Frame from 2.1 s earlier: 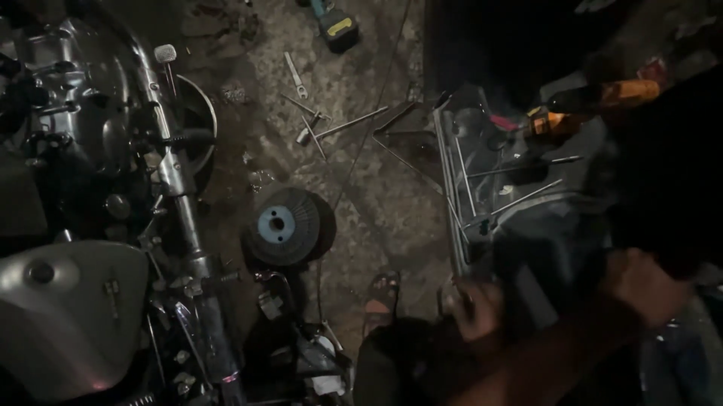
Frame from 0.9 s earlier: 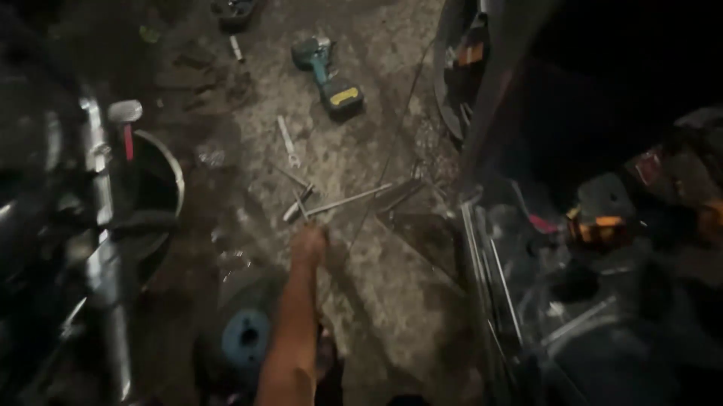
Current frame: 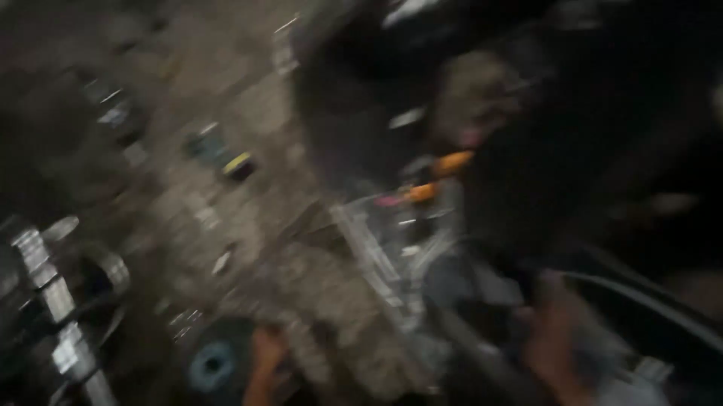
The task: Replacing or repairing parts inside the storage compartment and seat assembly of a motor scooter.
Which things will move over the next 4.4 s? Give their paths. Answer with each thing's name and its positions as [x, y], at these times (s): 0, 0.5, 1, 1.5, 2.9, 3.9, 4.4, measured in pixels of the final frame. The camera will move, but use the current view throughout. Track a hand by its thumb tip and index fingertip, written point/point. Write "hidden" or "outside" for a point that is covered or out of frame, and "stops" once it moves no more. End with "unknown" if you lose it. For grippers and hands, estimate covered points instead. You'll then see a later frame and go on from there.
steel T-handle socket wrench: [329, 387] outside outside outside [686, 340] [700, 336] [704, 330]
right hand: [456, 324]/[460, 321] outside outside outside/[718, 374] [662, 383]/[664, 372] [709, 343]/[701, 321] [712, 351]/[703, 310]

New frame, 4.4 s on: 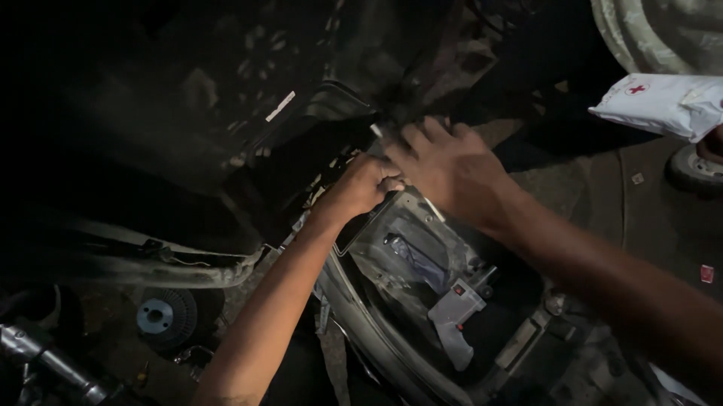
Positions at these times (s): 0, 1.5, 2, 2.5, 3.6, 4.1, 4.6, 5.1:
steel T-handle socket wrench: [404, 173] [400, 179] [397, 189] [390, 185] [357, 249] [361, 252] [366, 263] [362, 268]
left hand: [401, 182]/[408, 177] [395, 189]/[400, 183] [396, 191]/[402, 182] [389, 198]/[404, 184] [335, 283]/[320, 268] [331, 311]/[318, 295] [336, 313]/[326, 300] [338, 314]/[326, 298]
right hand: [398, 187]/[406, 157] [390, 216]/[418, 211] [396, 195]/[408, 178] [405, 212]/[388, 170] [374, 257]/[381, 247] [376, 261]/[380, 252] [385, 273]/[389, 268] [376, 277]/[382, 274]

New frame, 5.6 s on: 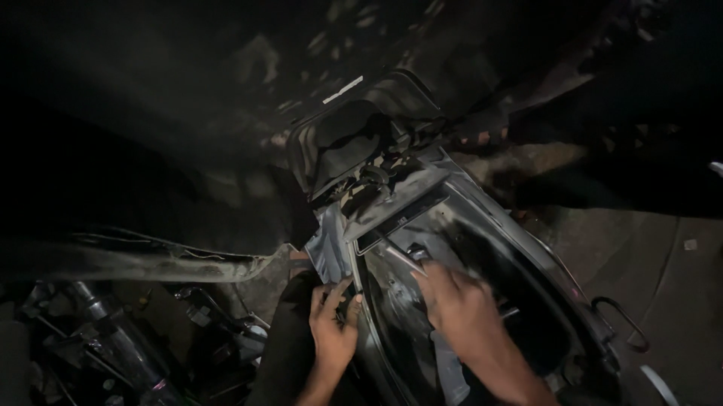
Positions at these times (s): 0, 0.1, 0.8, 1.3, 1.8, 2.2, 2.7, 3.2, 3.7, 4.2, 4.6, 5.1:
steel T-handle socket wrench: [409, 261] [408, 262] [389, 251] [387, 236] [399, 223] [393, 221] [387, 218] [389, 234] [373, 222] [375, 243] [397, 251] [387, 239]
left hand: [360, 298]/[351, 279] [360, 298]/[351, 279] [356, 293]/[347, 276] [381, 244]/[374, 218] [399, 221]/[405, 213] [378, 229]/[399, 219] [393, 237]/[403, 224] [379, 235]/[398, 228] [378, 256]/[391, 240] [374, 251]/[387, 236] [376, 255]/[396, 242] [380, 242]/[396, 236]
right hand: [418, 279]/[424, 274] [417, 280]/[424, 274] [385, 269]/[393, 268] [378, 234]/[397, 195] [390, 275]/[433, 280] [388, 255]/[436, 251] [379, 269]/[394, 253] [410, 239]/[435, 246] [393, 275]/[386, 249] [392, 295]/[396, 293] [433, 263]/[433, 265] [424, 281]/[412, 279]

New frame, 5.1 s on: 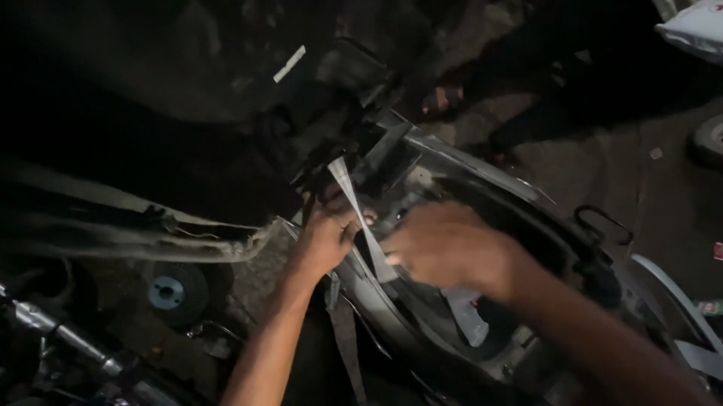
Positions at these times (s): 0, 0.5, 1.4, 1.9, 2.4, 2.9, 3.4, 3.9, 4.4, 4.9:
steel T-handle socket wrench: [363, 221] [359, 227] [376, 237] [361, 236] [380, 212] [371, 197] [489, 266] [574, 369] [635, 396] [568, 372]
left hand: [359, 226]/[372, 216] [358, 228]/[368, 214] [362, 234]/[371, 219] [372, 244]/[377, 217] [375, 222]/[388, 205] [368, 220]/[377, 203] [371, 241]/[368, 220] [350, 285]/[343, 268] [444, 307]/[440, 287] [554, 360]/[559, 355]
right hand: [407, 251]/[397, 253] [370, 235]/[372, 202] [392, 251]/[394, 243] [378, 274]/[357, 259] [406, 232]/[403, 223] [389, 221]/[392, 217] [540, 319]/[527, 313] outside/[608, 402] [635, 405]/[625, 371] [571, 405]/[578, 393]

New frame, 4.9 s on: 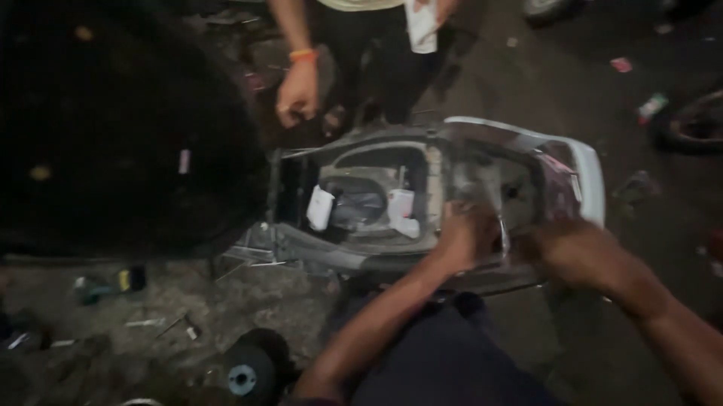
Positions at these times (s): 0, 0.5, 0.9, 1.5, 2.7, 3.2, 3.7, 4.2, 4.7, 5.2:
steel T-handle socket wrench: [500, 235] [488, 229] [473, 214] [471, 225] [478, 216] [482, 221] [478, 223] [473, 222] [488, 229] [484, 161]
left hand: [492, 234]/[494, 229] [484, 246]/[496, 224] [469, 231]/[479, 215] [472, 235]/[476, 214] [468, 234]/[475, 217] [473, 237]/[477, 215] [471, 242]/[478, 225] [473, 233]/[473, 217] [470, 237]/[468, 230] [461, 181]/[464, 161]
right hand: [508, 253]/[513, 242] [507, 226]/[498, 217] [496, 226]/[496, 231] [484, 253]/[473, 247] [508, 225]/[507, 220] [502, 230]/[482, 215] [483, 221]/[453, 191] [498, 234]/[479, 222] [477, 240]/[483, 231] [480, 185]/[463, 176]

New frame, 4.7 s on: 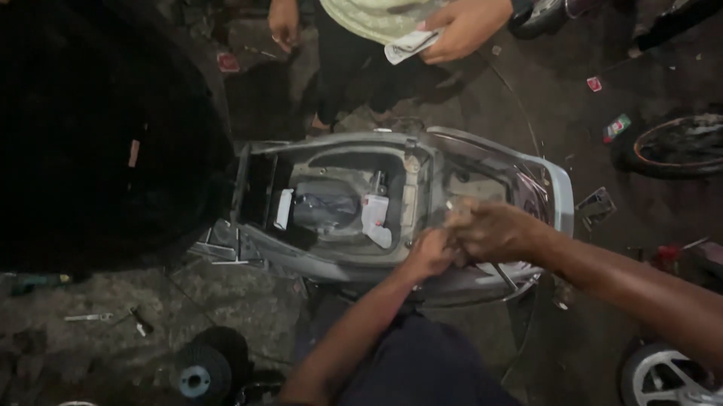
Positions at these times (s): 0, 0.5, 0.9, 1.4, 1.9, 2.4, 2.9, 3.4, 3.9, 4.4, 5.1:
steel T-handle socket wrench: [472, 239] [474, 174] [474, 157] [469, 165] [465, 145] [469, 143] [455, 130] [454, 146] [463, 151] [453, 162] [450, 166]
left hand: [454, 246]/[453, 239] [449, 191]/[453, 171] [449, 164]/[449, 151] [460, 160]/[458, 151] [467, 156]/[465, 148] [461, 151]/[458, 151] [464, 149]/[459, 147] [461, 152]/[459, 154] [462, 157]/[460, 151] [452, 167]/[450, 155] [448, 175]/[447, 167]
right hand: [462, 249]/[469, 241] [471, 197]/[455, 188] [464, 172]/[454, 161] [465, 157]/[455, 155] [464, 158]/[465, 143] [475, 158]/[474, 145] [463, 152]/[462, 144] [454, 151]/[469, 136] [454, 148]/[479, 157] [469, 160]/[466, 143] [457, 164]/[472, 166]

